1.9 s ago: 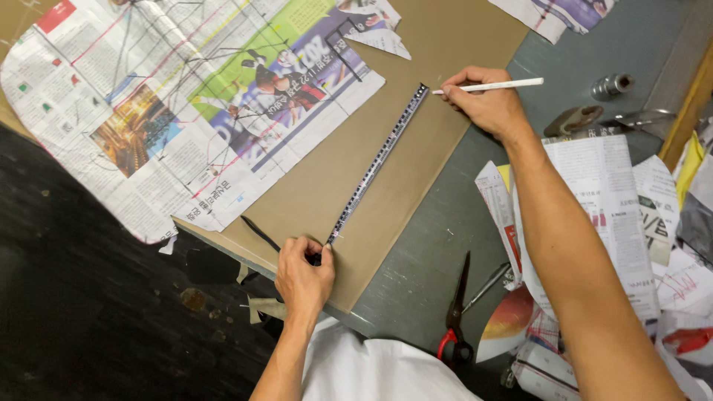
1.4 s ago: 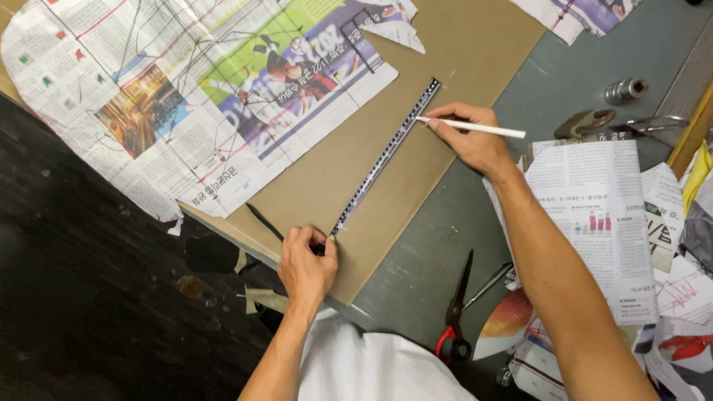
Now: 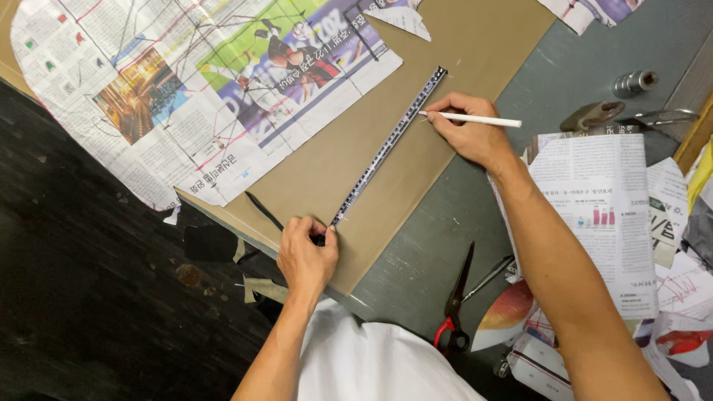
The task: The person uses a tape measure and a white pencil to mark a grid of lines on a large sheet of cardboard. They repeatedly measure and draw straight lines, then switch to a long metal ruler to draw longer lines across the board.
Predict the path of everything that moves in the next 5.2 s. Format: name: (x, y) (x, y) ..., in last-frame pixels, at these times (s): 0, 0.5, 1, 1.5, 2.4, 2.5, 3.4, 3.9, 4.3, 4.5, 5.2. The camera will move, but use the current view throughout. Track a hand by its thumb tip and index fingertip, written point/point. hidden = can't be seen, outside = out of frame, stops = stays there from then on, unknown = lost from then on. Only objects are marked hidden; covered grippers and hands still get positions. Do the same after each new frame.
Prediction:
black tape measure: (320, 238) (319, 239) (319, 242) (318, 240) (317, 241) (320, 242) (325, 242) (191, 191) (59, 77) (45, 47) outside
white pencil: (470, 118) (443, 151) (441, 150) (434, 158) (408, 187) (408, 188) (418, 194) (373, 129) (238, 89) (237, 80) (356, 54)
newspaper pattern piece with an orange city photo: (195, 74) (195, 74) (195, 74) (195, 74) (195, 74) (195, 74) (195, 74) (195, 74) (180, 12) (175, 1) (274, 48)
left hand: (334, 230)/(322, 237) (332, 230)/(320, 237) (331, 231)/(319, 237) (329, 229)/(318, 237) (330, 231)/(318, 237) (330, 231)/(319, 238) (337, 237)/(325, 243) (214, 187)/(202, 191) (83, 68)/(70, 74) (66, 40)/(54, 43) outside
right hand: (435, 117)/(435, 116) (404, 152)/(400, 144) (404, 151)/(400, 145) (394, 160)/(392, 155) (375, 189)/(367, 183) (374, 189)/(368, 182) (385, 197)/(383, 188) (363, 93)/(373, 77) (217, 70)/(240, 27) (219, 69)/(240, 27) (341, 64)/(343, 8)

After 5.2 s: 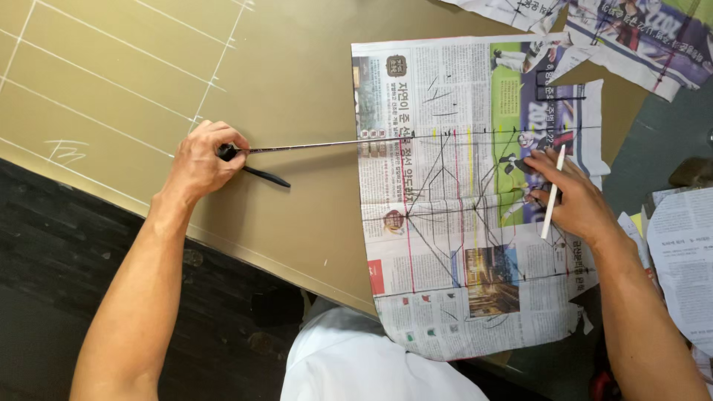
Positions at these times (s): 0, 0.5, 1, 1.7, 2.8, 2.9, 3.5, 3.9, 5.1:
black tape measure: (227, 151) (222, 149) (226, 146) (186, 106) (196, 111) stops
white pencil: (554, 192) (554, 193) (556, 193) (561, 197) (370, 4) (331, 11) (281, 6) outside outside
newspaper pattern piece with an orange city photo: (474, 195) (475, 196) (477, 193) (477, 193) (465, 157) stops
left hand: (242, 155)/(244, 149) (235, 153)/(238, 146) (239, 152)/(240, 145) (195, 103)/(192, 102) (206, 107)/(202, 107) (205, 108)/(202, 108) (197, 107)/(195, 108) (197, 106)/(194, 107) (206, 101)/(202, 103)
right hand: (532, 196)/(529, 158) (531, 199)/(527, 162) (533, 200)/(529, 162) (535, 201)/(535, 160) outside (321, 11)/outside (283, 6)/outside outside outside

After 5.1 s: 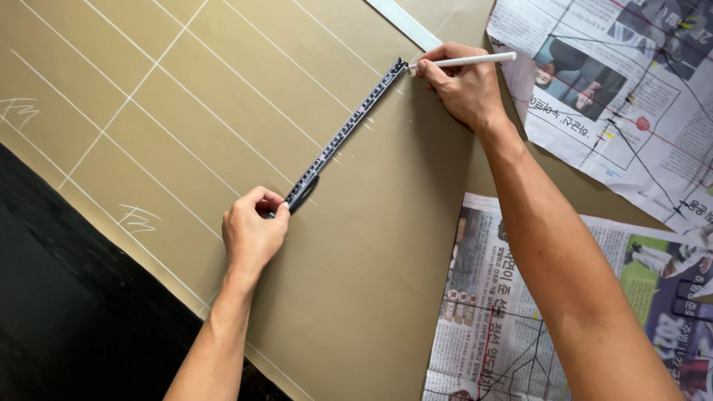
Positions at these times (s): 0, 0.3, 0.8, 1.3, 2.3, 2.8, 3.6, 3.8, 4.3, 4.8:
black tape measure: (271, 213) (271, 211) (269, 209) (269, 198) outside outside outside outside outside outside
white pencil: (462, 61) (462, 57) (460, 57) (656, 354) outside outside outside outside outside outside
left hand: (287, 207)/(283, 206) (288, 206)/(284, 205) (282, 205)/(278, 204) (279, 197)/(275, 195) outside outside outside outside outside outside
right hand: (427, 67)/(426, 70) (426, 64)/(427, 67) (418, 61)/(417, 64) (644, 317)/(637, 300) outside outside outside outside outside (701, 354)/(687, 344)

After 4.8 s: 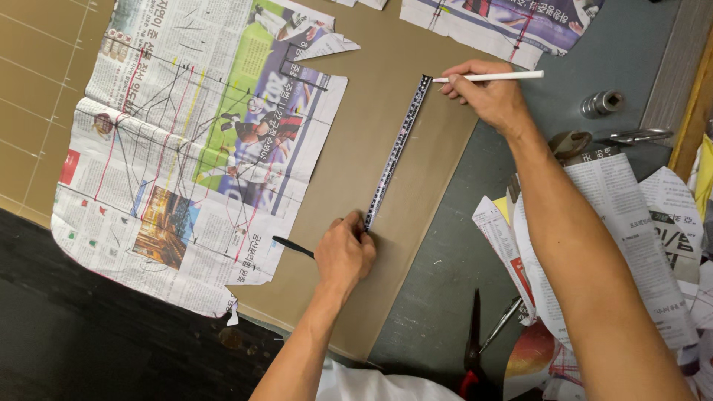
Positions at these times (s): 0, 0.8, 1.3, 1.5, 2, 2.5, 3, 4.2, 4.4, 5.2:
black tape measure: (360, 233) (358, 231) (356, 234) (359, 235) (366, 261) (436, 247) (526, 201) (544, 223) stops
white pencil: (488, 77) (485, 75) (482, 77) (483, 80) (502, 176) (470, 303) (474, 248) (299, 115) (222, 146) (369, 107)
newspaper pattern piece with an orange city photo: (192, 153) (192, 153) (192, 153) (192, 153) (192, 153) (192, 153) (201, 147) (89, 163) (25, 160) (185, 65)
left hand: (363, 235)/(360, 229) (364, 235)/(360, 230) (362, 237)/(359, 232) (362, 235)/(359, 230) (378, 268)/(366, 249) (390, 290)/(368, 244) (152, 269)/(165, 269) outside/(3, 175) (7, 152)/(16, 144) (139, 112)/(147, 95)
right hand: (454, 78)/(445, 76) (453, 78)/(446, 78) (452, 84)/(445, 83) (447, 81)/(442, 83) (461, 152)/(455, 141) (437, 259)/(427, 235) (469, 229)/(476, 212) (277, 116)/(289, 104) (197, 140)/(203, 129) (337, 81)/(358, 41)

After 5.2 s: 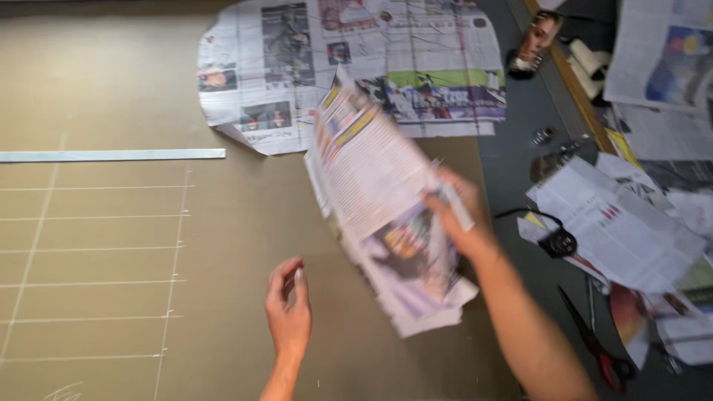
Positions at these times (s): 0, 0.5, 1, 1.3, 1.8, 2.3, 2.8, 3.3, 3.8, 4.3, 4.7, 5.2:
white pencil: (452, 200) (441, 80) (369, 117) (370, 106) (276, 150) (258, 176) (244, 187) (236, 184) (491, 186) (481, 186) stops
newspaper pattern piece with an orange city photo: (384, 206) (418, 46) (414, 80) stops
newspaper pattern piece with a two-person portrait photo: (351, 61) (351, 61) (339, 77) (341, 76) (343, 91) stops
long metal ruler: (78, 156) (78, 156) (78, 156) (78, 156) (78, 156) (110, 130) (106, 151) (79, 159) (297, 160) (332, 165) (339, 159) (339, 159)
left hand: (300, 273)/(298, 261) (302, 289)/(283, 278) (301, 294)/(283, 281) (297, 295)/(280, 281) (298, 291)/(280, 277) (297, 293)/(280, 278) (299, 304)/(281, 288) (301, 313)/(287, 295) (256, 204)/(228, 192) (264, 183)/(229, 179) (273, 175)/(239, 168) (275, 174)/(241, 169)
right hand: (426, 196)/(428, 172) (429, 69)/(427, 67) (355, 122)/(356, 99) (360, 101)/(365, 80) (272, 148)/(262, 136) (266, 176)/(256, 170) (247, 188)/(231, 172) (238, 177)/(228, 170) (477, 189)/(471, 175) (469, 180)/(467, 174) (471, 184)/(468, 180) (474, 184)/(471, 181)

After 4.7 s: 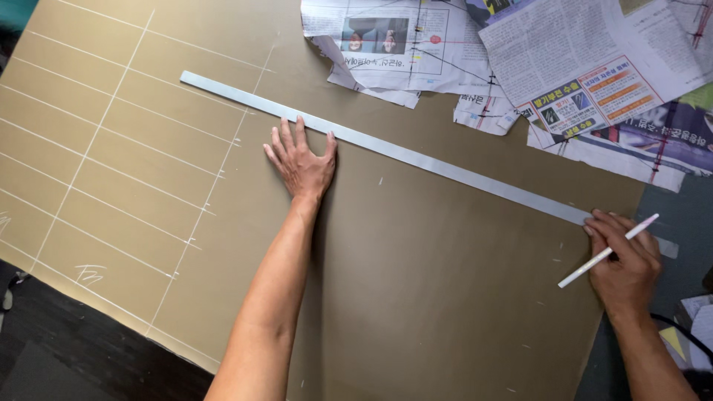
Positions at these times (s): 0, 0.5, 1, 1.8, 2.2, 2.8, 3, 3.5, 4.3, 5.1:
white pencil: (608, 251) (612, 248) (614, 245) (616, 243) (620, 245) (622, 244) (632, 245) (632, 245) (429, 135) (304, 99)
long metal ruler: (412, 157) (410, 155) (417, 152) (416, 151) (400, 157) (392, 156) (404, 150) (408, 152) (335, 142) (314, 137)
left hand: (332, 137)/(297, 116) (335, 136)/(299, 117) (348, 146)/(297, 124) (355, 142)/(302, 118) (354, 142)/(299, 118) (355, 140)/(301, 115) (366, 137)/(313, 112) (384, 151)/(307, 122) (385, 152)/(302, 120) (377, 157)/(308, 121)
right hand: (593, 234)/(592, 228) (597, 233)/(595, 228) (596, 224)/(598, 215) (605, 225)/(604, 216) (602, 224)/(602, 220) (605, 224)/(604, 219) (616, 227)/(620, 219) (614, 224)/(617, 215) (416, 131)/(417, 131) (294, 102)/(297, 104)

